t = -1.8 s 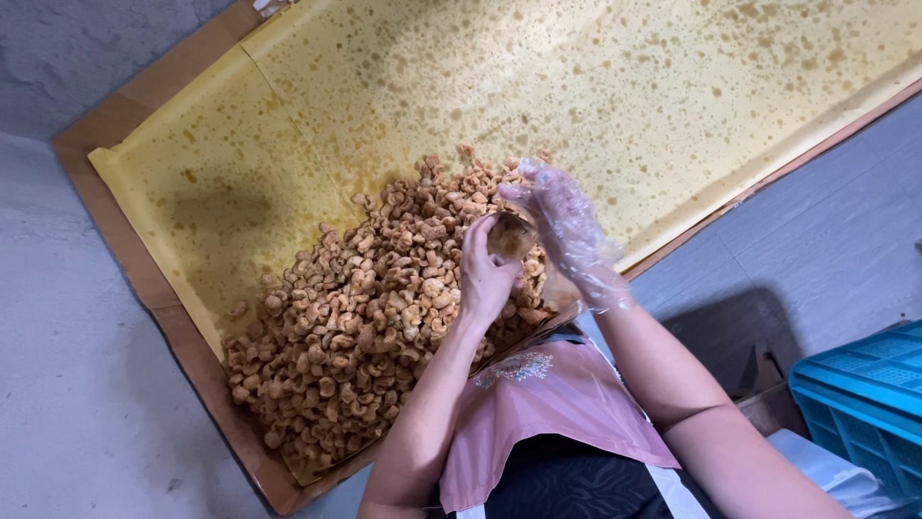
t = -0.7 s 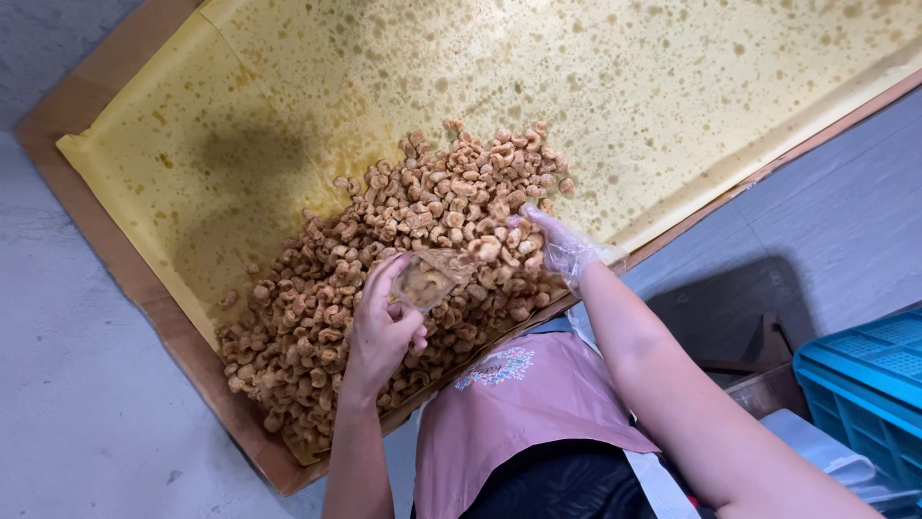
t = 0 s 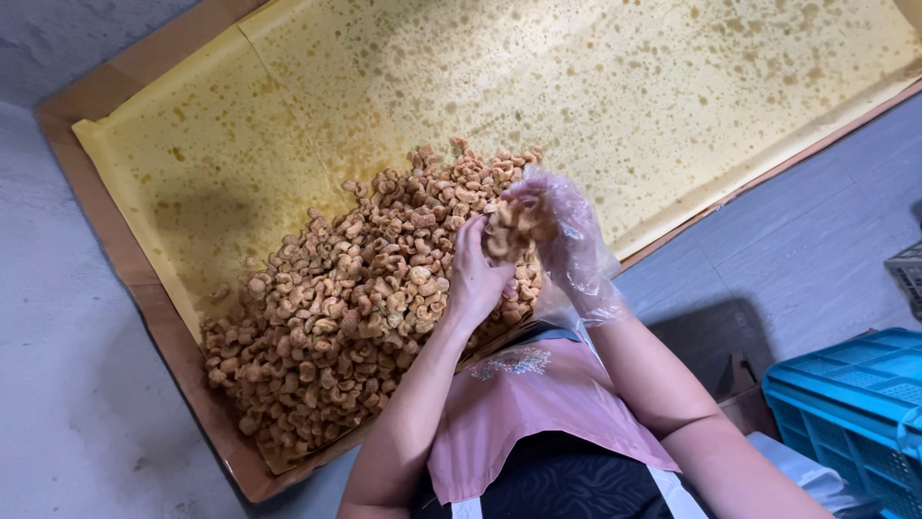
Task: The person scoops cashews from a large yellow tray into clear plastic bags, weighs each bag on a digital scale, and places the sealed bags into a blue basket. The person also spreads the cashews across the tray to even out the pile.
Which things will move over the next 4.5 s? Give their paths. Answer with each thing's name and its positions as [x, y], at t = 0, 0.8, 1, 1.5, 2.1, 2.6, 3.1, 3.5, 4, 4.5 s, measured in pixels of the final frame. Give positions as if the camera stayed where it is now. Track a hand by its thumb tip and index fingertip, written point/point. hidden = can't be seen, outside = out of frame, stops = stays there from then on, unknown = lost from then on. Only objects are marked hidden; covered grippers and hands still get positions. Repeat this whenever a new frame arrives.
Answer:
clear plastic pouch of cashews: [506, 239] [486, 260] [479, 243] [468, 240] [493, 245] [506, 239] [485, 252] [473, 253] [476, 252] [502, 239]
left hand: [512, 258]/[479, 208] [469, 278]/[472, 226] [459, 272]/[466, 229] [452, 286]/[447, 229] [479, 272]/[473, 221] [502, 264]/[488, 218] [468, 274]/[471, 230] [450, 276]/[453, 236] [462, 281]/[468, 232] [489, 261]/[486, 215]
right hand: [560, 192]/[532, 182] [584, 176]/[580, 178] [562, 147]/[560, 148] [555, 215]/[525, 202] [591, 168]/[543, 169] [551, 191]/[544, 184] [598, 191]/[599, 190] [540, 220]/[559, 211] [524, 231]/[523, 219] [526, 242]/[503, 197]

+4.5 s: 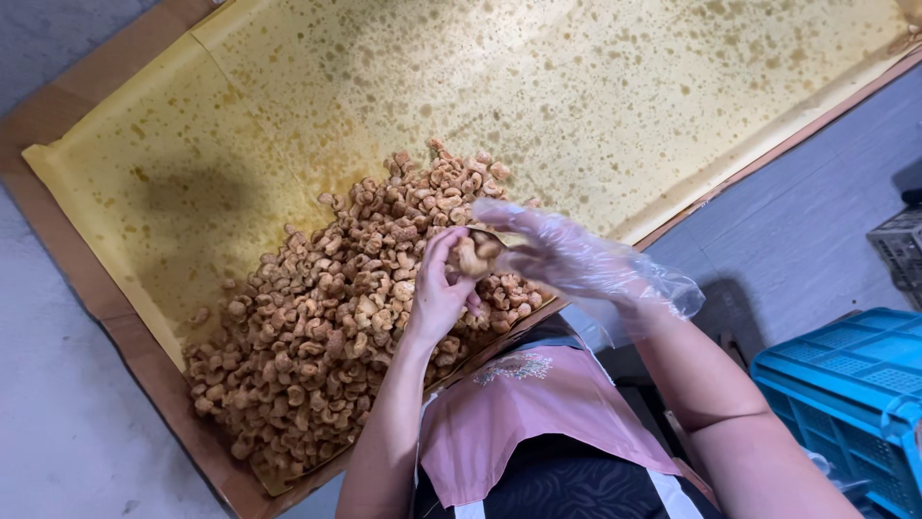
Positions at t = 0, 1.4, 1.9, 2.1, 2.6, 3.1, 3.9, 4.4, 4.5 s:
clear plastic pouch of cashews: [483, 254] [550, 351] outside outside outside outside outside outside outside
left hand: [470, 278]/[465, 230] [527, 353]/[566, 330] outside outside outside outside outside outside outside
right hand: [505, 264]/[478, 219] [625, 409]/[632, 394] outside outside outside outside outside outside outside

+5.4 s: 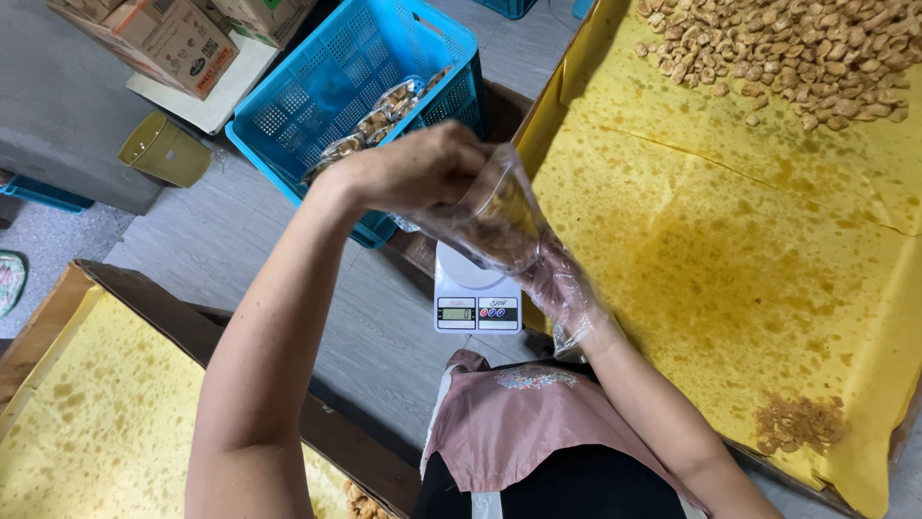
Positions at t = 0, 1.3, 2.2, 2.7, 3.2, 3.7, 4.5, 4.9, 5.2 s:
clear plastic pouch of cashews: [487, 213] [423, 216] [239, 480] [264, 486] [264, 490] [250, 494] [285, 477] stops
left hand: [475, 186]/[495, 184] [385, 213]/[388, 189] [255, 495]/[250, 502] [286, 498]/[272, 480] [264, 517]/[250, 488] [274, 501]/[247, 478] [294, 485]/[293, 481] [299, 463]/[301, 463] [301, 478]/[304, 476]
right hand: [542, 241]/[525, 220] [504, 243]/[478, 238] [365, 468]/[361, 467] [337, 506]/[332, 502] [287, 516]/[280, 517] [234, 501]/[230, 505] [279, 449]/[260, 473] [270, 464]/[259, 482] [270, 460]/[261, 479]

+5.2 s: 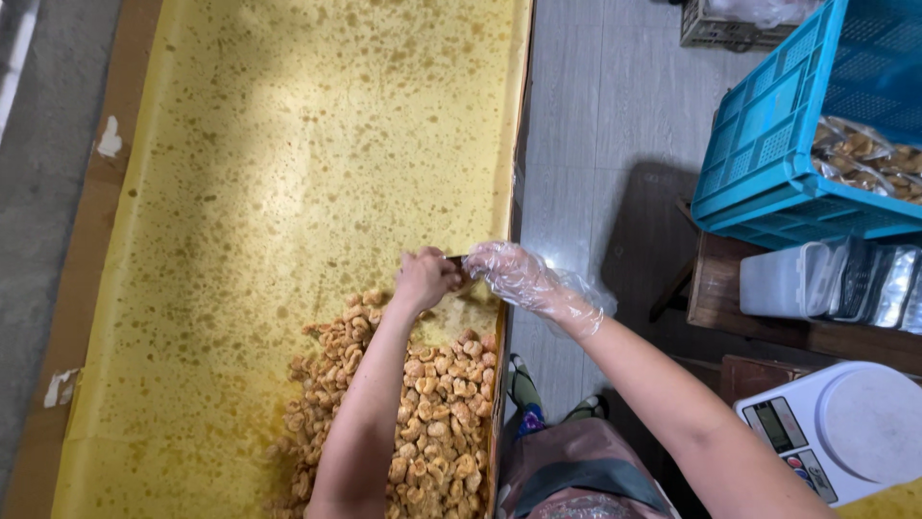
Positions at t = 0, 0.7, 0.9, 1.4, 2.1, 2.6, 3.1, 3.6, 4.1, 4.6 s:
clear plastic pouch of cashews: [460, 274] [460, 268] [461, 271] [479, 287] outside outside outside outside outside outside
left hand: [454, 279]/[451, 277] [452, 270]/[454, 266] [464, 277]/[464, 276] [456, 273]/[445, 278] [703, 505]/[698, 441] outside outside [807, 494]/[776, 476] [835, 492]/[812, 459] [752, 479]/[723, 474]
right hand: [485, 260]/[467, 264] [496, 265]/[476, 261] [492, 262]/[476, 260] [521, 238]/[507, 212] [739, 461]/[690, 436] outside/[774, 453] outside/[804, 492] [838, 500]/[788, 456] [849, 481]/[815, 447] [878, 479]/[841, 449]

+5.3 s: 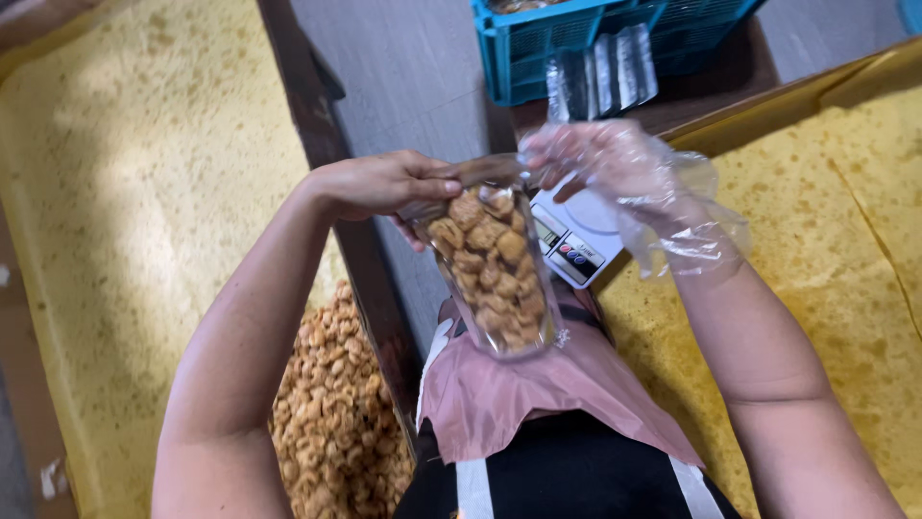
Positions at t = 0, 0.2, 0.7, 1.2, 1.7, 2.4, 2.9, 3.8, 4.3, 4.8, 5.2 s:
clear plastic pouch of cashews: [487, 259] [482, 149] outside outside outside outside hidden hidden hidden hidden hidden
clear plastic pouch with silver back: hidden hidden hidden hidden hidden [543, 119] [474, 89] [274, 325] [295, 405] [261, 460] [272, 459]
left hand: [457, 185]/[475, 188] [447, 95]/[469, 89] outside outside outside [541, 121]/[542, 129] [442, 106]/[445, 107] [305, 329]/[298, 314] [323, 404]/[291, 380] [292, 466]/[256, 476] [270, 513]/[259, 514]
right hand: [562, 145]/[534, 150] [652, 70]/[615, 80] [638, 41]/[626, 47] outside [692, 45]/[684, 54] [629, 105]/[623, 100] [584, 94]/[579, 88] [308, 313]/[317, 316] [304, 376]/[314, 372] [262, 461]/[278, 445] [274, 430]/[280, 420]

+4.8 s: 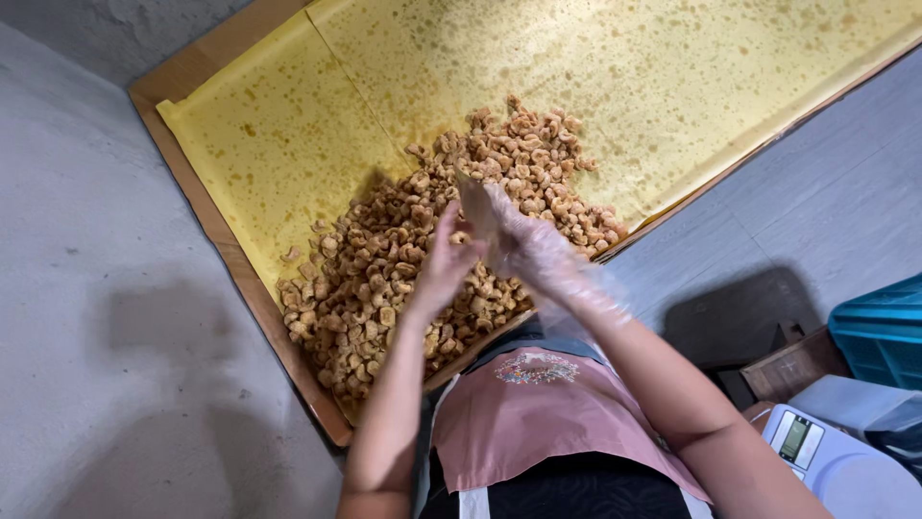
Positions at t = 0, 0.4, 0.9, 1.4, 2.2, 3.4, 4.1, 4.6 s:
clear plastic pouch with silver back: [478, 213] [485, 226] [492, 221] [521, 223] [490, 95] [458, 175] [556, 153] [565, 162]
handful of cashews: hidden hidden hidden hidden hidden [530, 193] [602, 106] [577, 140]
left hand: [473, 243]/[445, 205] [415, 231]/[402, 215] [433, 218]/[422, 221] [422, 218]/[431, 224] [469, 124]/[479, 81] [439, 200]/[418, 166] [570, 180]/[535, 140] [576, 180]/[538, 138]
right hand: [497, 225]/[503, 229] [543, 234]/[544, 233] [541, 241]/[536, 245] [588, 226]/[585, 227] [585, 53]/[568, 58] [521, 154]/[520, 174] [633, 65]/[600, 69] [633, 87]/[606, 82]

